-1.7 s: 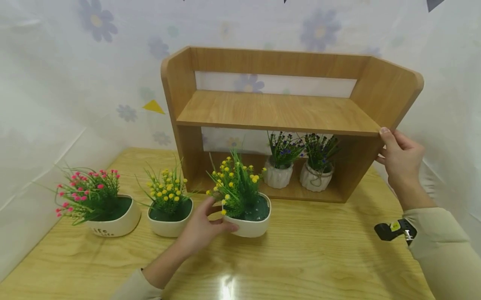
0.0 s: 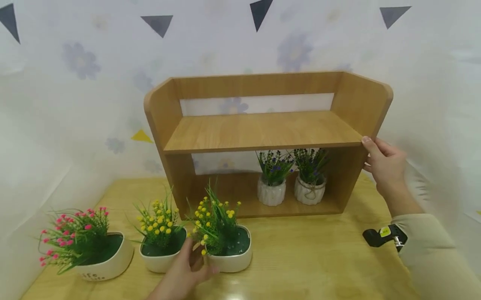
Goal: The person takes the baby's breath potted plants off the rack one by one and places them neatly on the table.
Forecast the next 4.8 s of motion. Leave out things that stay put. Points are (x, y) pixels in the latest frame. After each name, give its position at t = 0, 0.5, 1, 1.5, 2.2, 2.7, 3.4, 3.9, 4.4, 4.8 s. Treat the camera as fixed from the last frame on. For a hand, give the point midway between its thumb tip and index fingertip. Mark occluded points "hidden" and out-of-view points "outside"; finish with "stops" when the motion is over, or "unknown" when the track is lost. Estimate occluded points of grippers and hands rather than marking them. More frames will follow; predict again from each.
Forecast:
left hand: (211, 249) (210, 252) (205, 257) (186, 252) (150, 151) (164, 127) (167, 131) stops

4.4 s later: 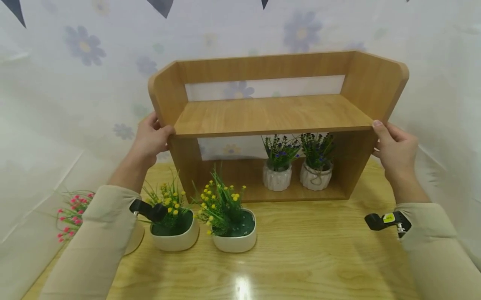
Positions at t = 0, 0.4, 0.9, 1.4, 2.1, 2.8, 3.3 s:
right hand: (376, 120) (377, 120) (377, 137) (345, 158) (315, 177) (298, 179) (290, 174)

